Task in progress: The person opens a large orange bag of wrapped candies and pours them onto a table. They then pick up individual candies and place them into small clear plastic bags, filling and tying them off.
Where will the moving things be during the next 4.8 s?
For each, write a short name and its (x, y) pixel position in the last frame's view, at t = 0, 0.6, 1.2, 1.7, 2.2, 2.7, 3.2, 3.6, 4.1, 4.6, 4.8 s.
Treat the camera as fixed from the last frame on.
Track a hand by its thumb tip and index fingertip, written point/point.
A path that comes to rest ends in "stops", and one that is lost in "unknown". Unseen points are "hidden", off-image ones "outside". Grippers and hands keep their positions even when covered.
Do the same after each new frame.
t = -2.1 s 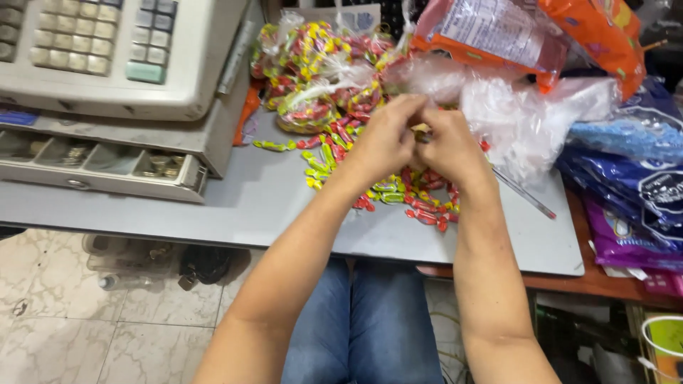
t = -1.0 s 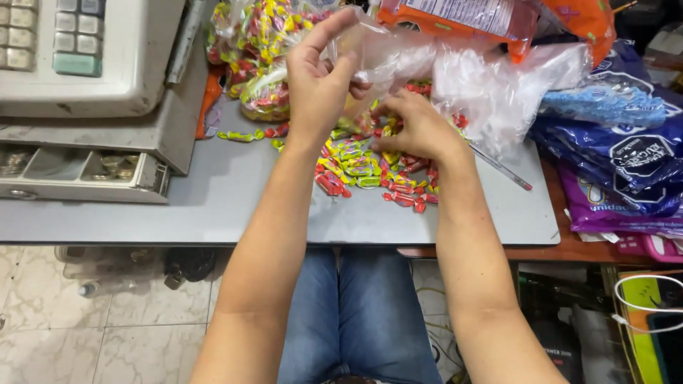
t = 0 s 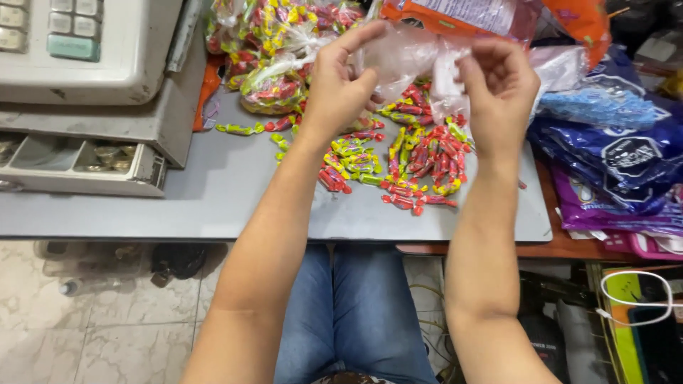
red wrapped candy: hidden hidden hidden hidden hidden (436, 91) (426, 93) (424, 49) (392, 86) hidden hidden
red wrapped candy: (438, 199) (438, 199) (438, 199) (438, 199) (438, 199) (438, 199) (438, 199) (438, 199) (438, 199) (430, 187) (435, 165)
right hand: (464, 60)/(475, 49) (441, 108)/(435, 101) (465, 138)/(462, 134) (452, 132)/(454, 121) (441, 69)/(442, 66) (460, 103)/(438, 85) (433, 100)/(436, 111) (431, 59)/(432, 61) (403, 74)/(403, 44) (423, 192)/(435, 159) (426, 159)/(431, 149)

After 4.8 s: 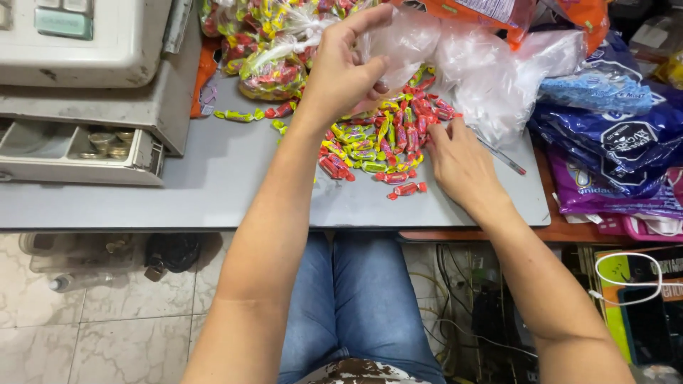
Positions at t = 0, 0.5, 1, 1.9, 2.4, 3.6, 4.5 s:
small clear plastic candy bag: (401, 51) (397, 54) (397, 53) (400, 53) (398, 55) (387, 76) (390, 77)
red wrapped candy: (440, 149) (459, 76) hidden hidden hidden hidden hidden
yellow-green wrapped candy: hidden hidden hidden (435, 84) (436, 16) hidden hidden
right hand: (430, 145)/(434, 134) (451, 79)/(457, 74) (442, 83)/(431, 84) (434, 90)/(434, 84) (425, 10)/(433, 11) (401, 58)/(409, 33) (414, 31)/outside

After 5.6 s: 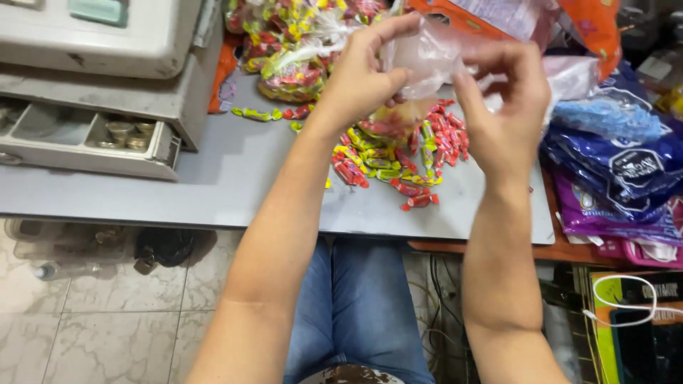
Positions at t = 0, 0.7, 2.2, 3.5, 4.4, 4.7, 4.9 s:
red wrapped candy: (419, 201) (437, 184) hidden hidden hidden hidden hidden
left hand: (406, 75)/(419, 18) (408, 75)/(421, 29) (404, 78)/(427, 23) (399, 70)/(408, 49) (398, 75)/(418, 40) (402, 73)/(425, 29) (400, 74)/(424, 24)
right hand: (459, 73)/(478, 64) (421, 187)/(435, 183) (434, 76)/(447, 58) (400, 148)/(401, 142) (455, 107)/(453, 100) (431, 161)/(419, 147) (443, 161)/(441, 140)

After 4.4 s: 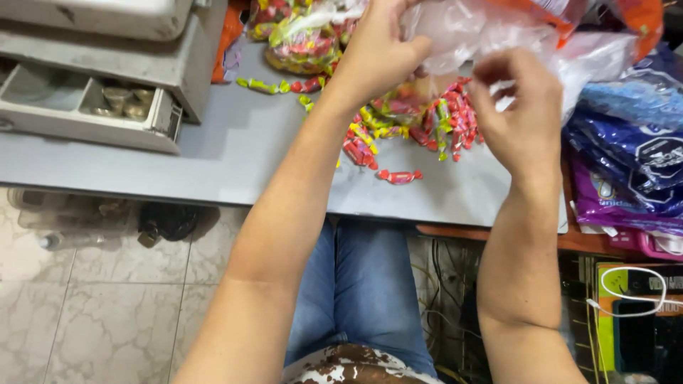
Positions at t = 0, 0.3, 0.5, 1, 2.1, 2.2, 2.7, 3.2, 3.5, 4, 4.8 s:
small clear plastic candy bag: (431, 64) (435, 61) (441, 54) (437, 55) (430, 57) (435, 53) (430, 60) (429, 50) (426, 56) (420, 58) (419, 74)
yellow-green wrapped candies: hidden hidden hidden hidden hidden hidden hidden hidden (450, 84) (507, 63) hidden
left hand: (418, 46)/(442, 6) (422, 44)/outside (419, 45)/outside (430, 44)/outside (419, 36)/(423, 16) (420, 36)/(431, 6) (414, 33)/outside (435, 25)/outside (442, 18)/outside (434, 21)/outside (440, 37)/outside
right hand: (478, 84)/(477, 75) (446, 143)/(433, 127) (458, 143)/(457, 121) (499, 27)/(528, 4) (404, 137)/(397, 133) (393, 148)/(382, 137) (473, 34)/(507, 38) (416, 109)/(412, 96) (442, 95)/(432, 86) (495, 65)/(510, 54) (458, 9)/outside

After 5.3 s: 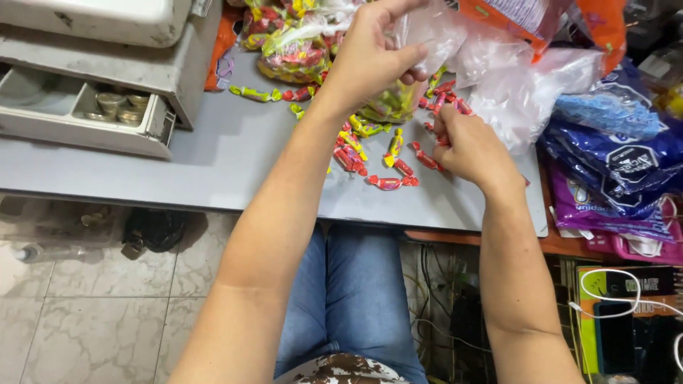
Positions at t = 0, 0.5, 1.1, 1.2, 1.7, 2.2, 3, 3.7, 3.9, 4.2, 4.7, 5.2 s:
small clear plastic candy bag: (411, 75) (417, 71) (416, 69) (417, 73) (415, 73) (449, 92) (433, 22) (431, 4) (438, 89) (429, 104) (421, 105) (420, 97)
red wrapped candy: hidden hidden (473, 131) (493, 81) hidden hidden hidden hidden hidden hidden hidden hidden
left hand: (423, 50)/(433, 1) (423, 50)/(433, 1) (423, 53)/outside (428, 56)/outside (410, 42)/outside (446, 31)/(464, 106) (447, 55)/(459, 53) (425, 37)/(423, 36) (436, 44)/(444, 46) (428, 68)/(453, 43) (417, 65)/(416, 61) (433, 66)/(431, 74)
right hand: (447, 153)/(444, 138) (460, 138)/(462, 126) (469, 136)/(467, 129) (487, 80)/(503, 81) (399, 87)/(441, 1) (456, 78)/(458, 91) (542, 43)/(514, 64) (458, 52)/(451, 52) (464, 51)/(461, 52) (444, 64)/(457, 52) (426, 79)/(458, 60) (434, 68)/(438, 60)

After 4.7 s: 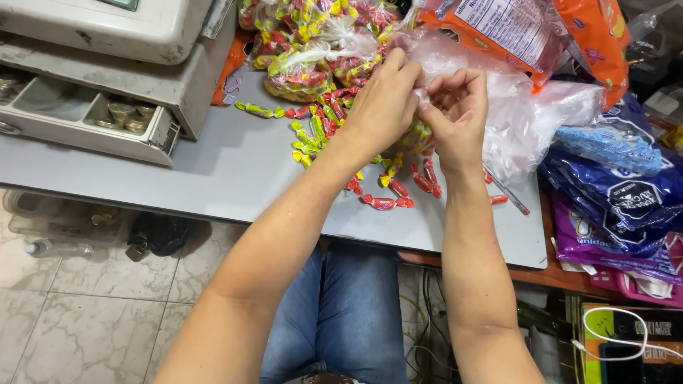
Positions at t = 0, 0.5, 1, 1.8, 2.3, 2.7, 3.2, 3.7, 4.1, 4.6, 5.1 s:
small clear plastic candy bag: (416, 130) (415, 122) (400, 149) (400, 132) (404, 141) (409, 146) (429, 108) (399, 23) hidden hidden hidden
empty clear plastic bag: (512, 130) (512, 130) (512, 130) (512, 130) (512, 130) (512, 130) (512, 130) (512, 130) (512, 130) (506, 116) (488, 94)
left hand: (415, 92)/(413, 88) (429, 93)/(427, 101) (439, 107)/(438, 105) (423, 88)/(411, 65) (438, 95)/(425, 69) (454, 114)/(433, 127) (442, 77)/(440, 88) (379, 18)/(375, 10) (395, 29)/(393, 26) (414, 46)/(415, 50) (445, 114)/(436, 111)
right hand: (421, 105)/(452, 89) (429, 95)/(433, 88) (448, 92)/(445, 95) (431, 98)/(423, 94) (439, 96)/(432, 103) (479, 86)/(473, 87) (424, 131)/(420, 90) unknown

